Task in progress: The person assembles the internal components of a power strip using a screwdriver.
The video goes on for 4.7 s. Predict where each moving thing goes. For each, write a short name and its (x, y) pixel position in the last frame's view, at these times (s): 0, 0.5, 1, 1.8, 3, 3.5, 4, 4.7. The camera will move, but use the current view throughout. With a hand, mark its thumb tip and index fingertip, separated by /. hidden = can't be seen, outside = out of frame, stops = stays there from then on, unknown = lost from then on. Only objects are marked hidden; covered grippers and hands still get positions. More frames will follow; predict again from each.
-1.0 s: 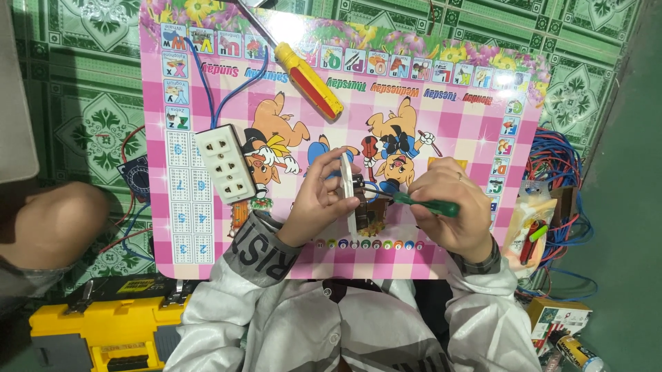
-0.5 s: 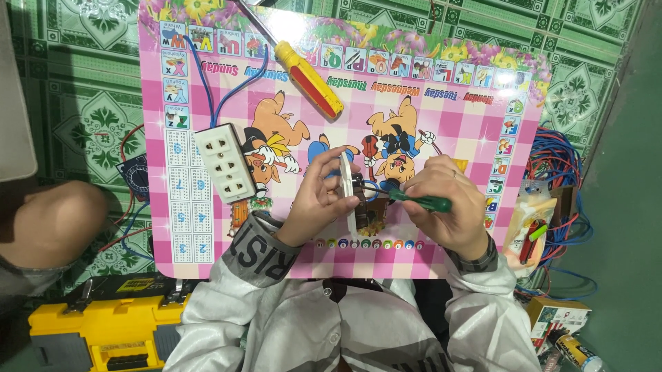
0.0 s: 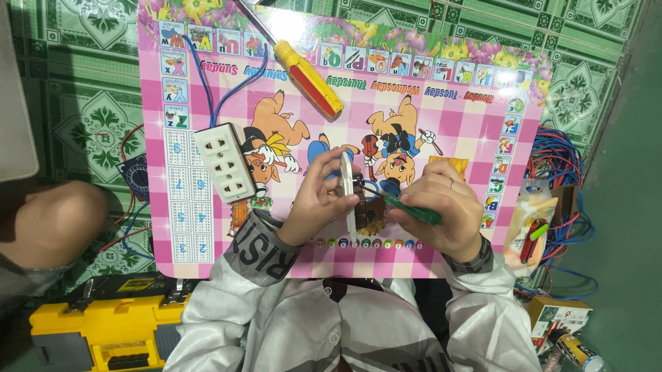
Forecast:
green-handled screwdriver: (404, 206) (401, 205) (390, 193) (395, 190) (399, 200) (397, 199) (401, 194) (387, 196)
right hand: (389, 210)/(399, 202) (386, 207)/(396, 200) (367, 191)/(375, 185) (382, 192)/(395, 184) (383, 219)/(389, 204) (386, 201)/(397, 195) (399, 203)/(400, 189) (356, 209)/(407, 202)

